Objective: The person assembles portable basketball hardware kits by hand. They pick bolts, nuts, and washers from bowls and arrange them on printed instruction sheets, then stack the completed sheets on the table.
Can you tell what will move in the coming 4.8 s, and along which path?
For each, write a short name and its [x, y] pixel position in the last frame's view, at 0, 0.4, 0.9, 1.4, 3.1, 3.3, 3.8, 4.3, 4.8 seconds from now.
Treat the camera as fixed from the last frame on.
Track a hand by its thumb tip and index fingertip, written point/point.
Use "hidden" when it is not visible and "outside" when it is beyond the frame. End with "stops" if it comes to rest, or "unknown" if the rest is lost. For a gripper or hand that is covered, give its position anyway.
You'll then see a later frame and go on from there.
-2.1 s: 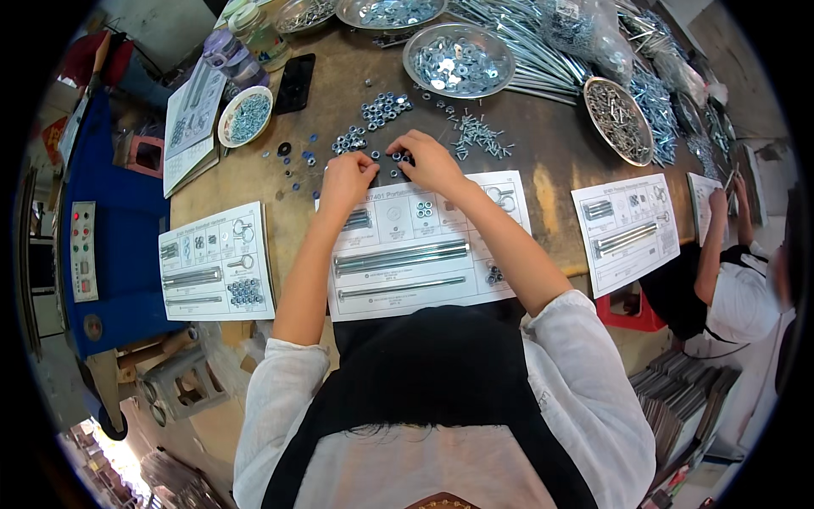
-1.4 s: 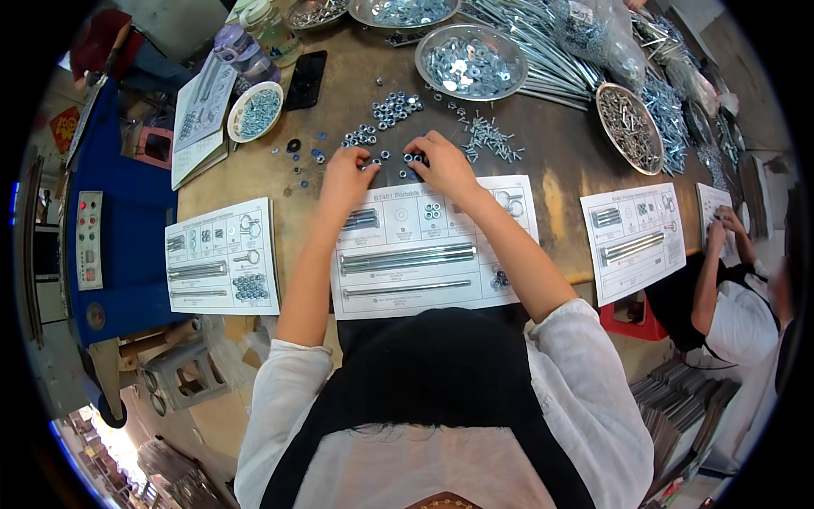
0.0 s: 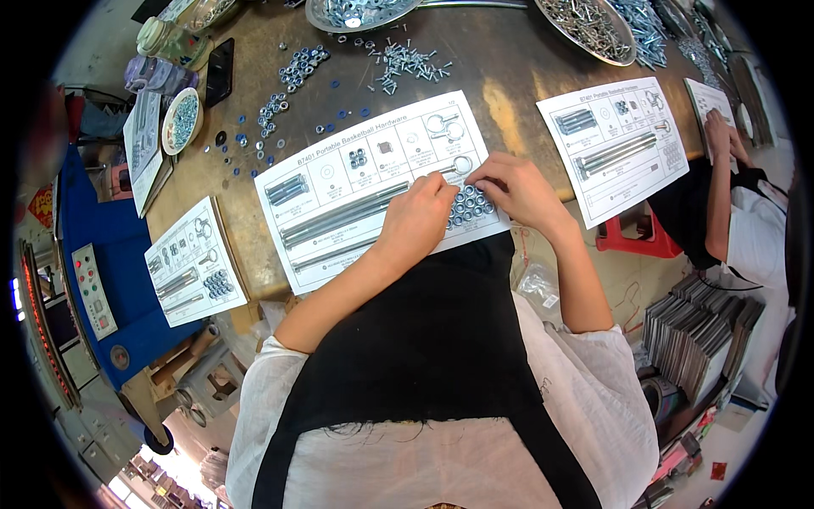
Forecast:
few small screws: hidden hidden hidden hidden [391, 86] [402, 98] [385, 147] stops
left hand: [450, 199]/[455, 192] [433, 198]/[438, 181] [379, 94]/[378, 89] [392, 97]/[393, 92] [372, 85]/[369, 80] [377, 122]/[380, 104] [383, 144]/[388, 137] [368, 147]/[374, 142] [370, 145]/[369, 136]
right hand: [484, 185]/[475, 178] [485, 186]/[477, 182] [434, 83]/[439, 80] [442, 83]/[441, 77] [401, 98]/[401, 94] [409, 107]/[412, 96] [397, 159]/[398, 148] [393, 155]/[395, 137] [398, 104]/[395, 90]

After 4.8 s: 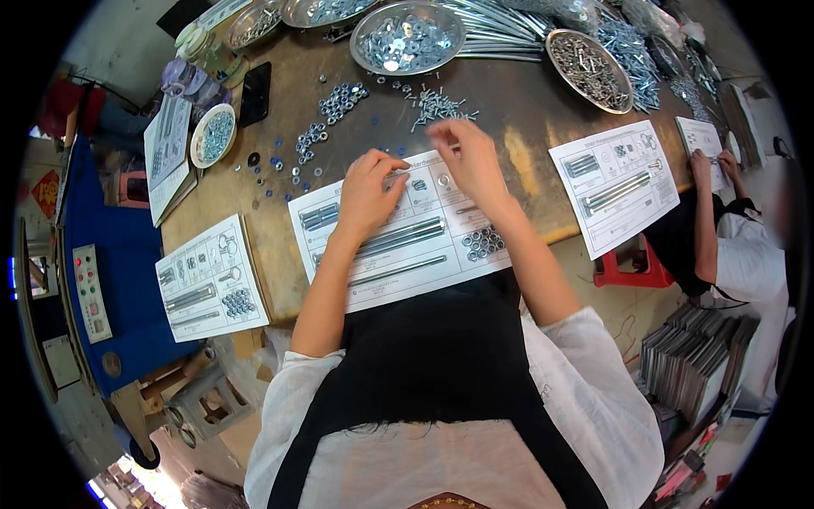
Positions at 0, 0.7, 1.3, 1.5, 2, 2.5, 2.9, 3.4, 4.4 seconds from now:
handful of flat washers: hidden hidden hidden hidden [408, 54] [417, 36] [391, 167] [381, 173] [359, 192]
left hand: [406, 179]/[405, 171] [315, 236]/[317, 230] [319, 226]/[321, 218] [314, 233]/[316, 225] [311, 248]/[312, 243] [310, 242]/[311, 234] [357, 209]/[355, 209] [383, 170]/[367, 172] [365, 206]/[362, 163]
right hand: [436, 144]/[434, 131] [410, 69]/[406, 46] [408, 72]/[411, 58] [412, 69]/[413, 58] [416, 69]/[409, 59] [412, 18]/[413, 24] [397, 139]/[376, 132] [392, 147]/[369, 143] [367, 182]/[344, 181]

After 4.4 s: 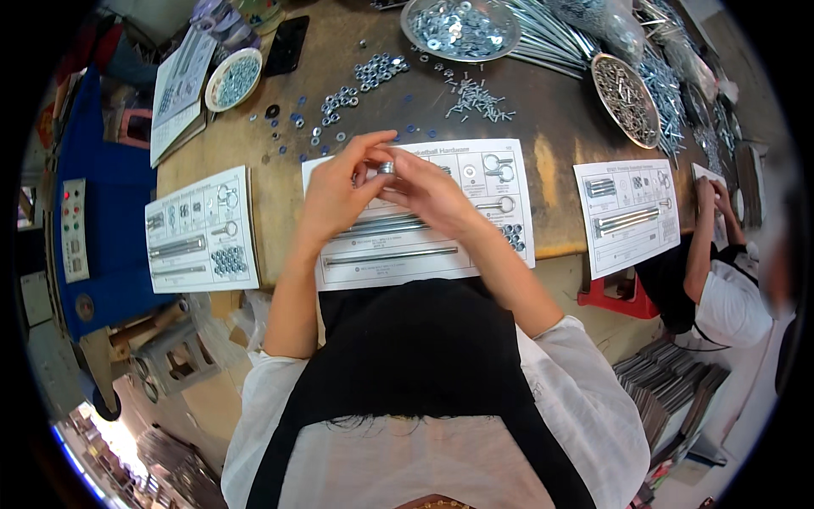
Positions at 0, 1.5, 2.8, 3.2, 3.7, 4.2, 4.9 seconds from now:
printed hardware sheet: [420, 216] [420, 216] [420, 216] [420, 216] [420, 216] [418, 214] [325, 198]
handful of flat washers: [384, 168] [392, 227] [383, 244] [381, 246] hidden hidden hidden
left hand: [388, 183]/[394, 139] [383, 180]/[382, 161] [384, 194]/[374, 181] [378, 201]/[381, 196] [336, 205]/[333, 201] [317, 282]/[304, 260] [242, 295]/[227, 262]
right hand: [396, 159]/[368, 153] [384, 245]/[379, 227] [380, 263]/[372, 250] [378, 266]/[372, 256] [483, 95]/[486, 77] [533, 174]/[529, 174] [472, 133]/[461, 128]

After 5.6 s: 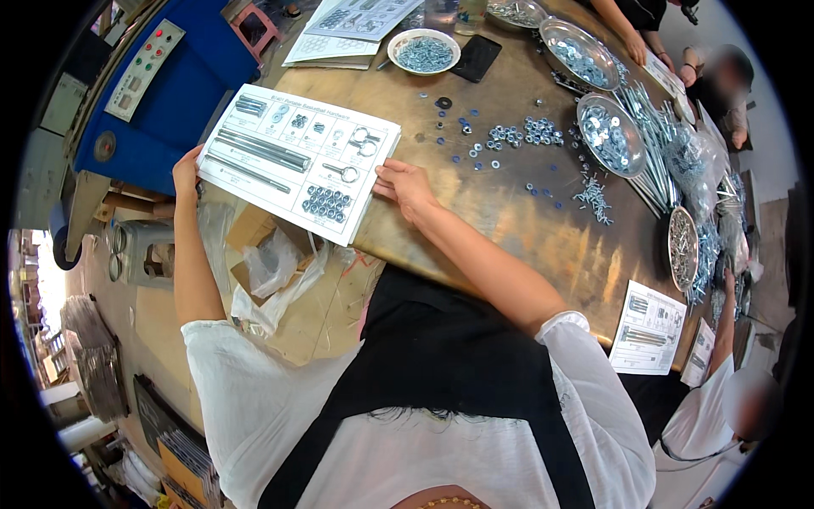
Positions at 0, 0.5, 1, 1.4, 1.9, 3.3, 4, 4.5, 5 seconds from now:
printed hardware sheet: [649, 330] [649, 330] [634, 331] [622, 320] [580, 290] [529, 257] [526, 263] stops
long steel bolt: hidden hidden hidden hidden hidden hidden hidden [629, 218] [488, 284]
left hand: [197, 164]/[204, 145] [206, 165]/[212, 152] [194, 186]/[194, 170] [266, 134]/[275, 121] [413, 221]/[429, 223] [421, 223]/[430, 218] [413, 227]/[422, 224] [409, 219]/[415, 215] [433, 271]/[443, 255]
right hand: [376, 167]/[373, 163] [387, 170]/[379, 167] [677, 322]/[684, 310] [662, 356]/[666, 347] [620, 354]/[633, 335] [581, 321]/[594, 298] [628, 188]/[634, 180] [625, 232]/[628, 222] [478, 282]/[479, 274]

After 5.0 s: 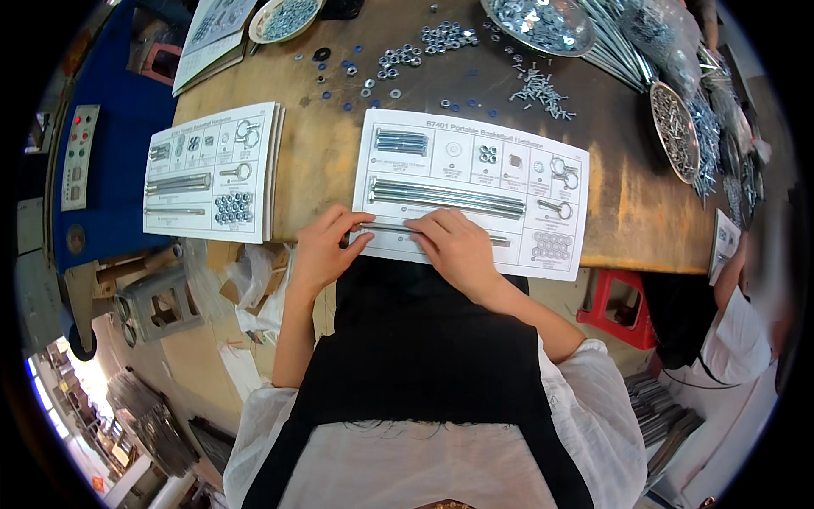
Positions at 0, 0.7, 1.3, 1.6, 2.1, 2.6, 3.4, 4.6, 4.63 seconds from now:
bunch of lock nuts: hidden hidden hidden [412, 58] [413, 60] [458, 61] [574, 252] stops
bunch of lock nuts: hidden hidden hidden [383, 79] [376, 80] [387, 84] [389, 77] [517, 251] [517, 251]
left hand: [367, 238]/[370, 217] [366, 235]/[373, 219] [366, 118]/[364, 107] [396, 82]/[384, 71] [376, 76]/[369, 73] [382, 87]/[379, 76] [404, 85]/[409, 71] [416, 57]/[415, 46] [430, 65]/[428, 56]
right hand: [418, 235]/[415, 226] [514, 251]/[516, 243] [473, 124]/[462, 115] [406, 72]/[412, 59] [406, 76]/[411, 60] [450, 75]/[454, 65] [561, 259]/[569, 247] [553, 263]/[559, 250] [554, 263]/[559, 249]

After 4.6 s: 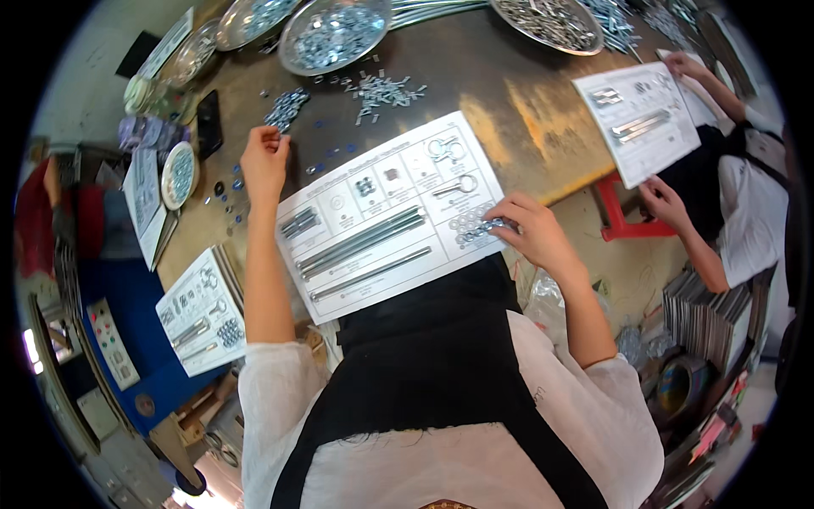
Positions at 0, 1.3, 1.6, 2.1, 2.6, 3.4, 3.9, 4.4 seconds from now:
bunch of lock nuts: hidden hidden [288, 118] [290, 138] [293, 138] [481, 201] [483, 217] [471, 223]
bunch of lock nuts: hidden hidden [268, 154] [272, 153] [268, 169] [462, 209] [468, 225] [458, 229]
left hand: [290, 141]/[284, 135] [237, 170]/[238, 166] [260, 161]/[256, 155] [279, 158]/[268, 148] [278, 168]/[268, 163] [460, 220]/[459, 206] [459, 232]/[469, 218] [256, 149]/[250, 142]
right hand: [495, 234]/[491, 219] [362, 191]/[350, 184] [295, 133]/[287, 121] [291, 149]/[292, 137] [296, 146]/[291, 135] [487, 210]/[480, 194] [494, 209]/[487, 206] [343, 150]/[335, 145]

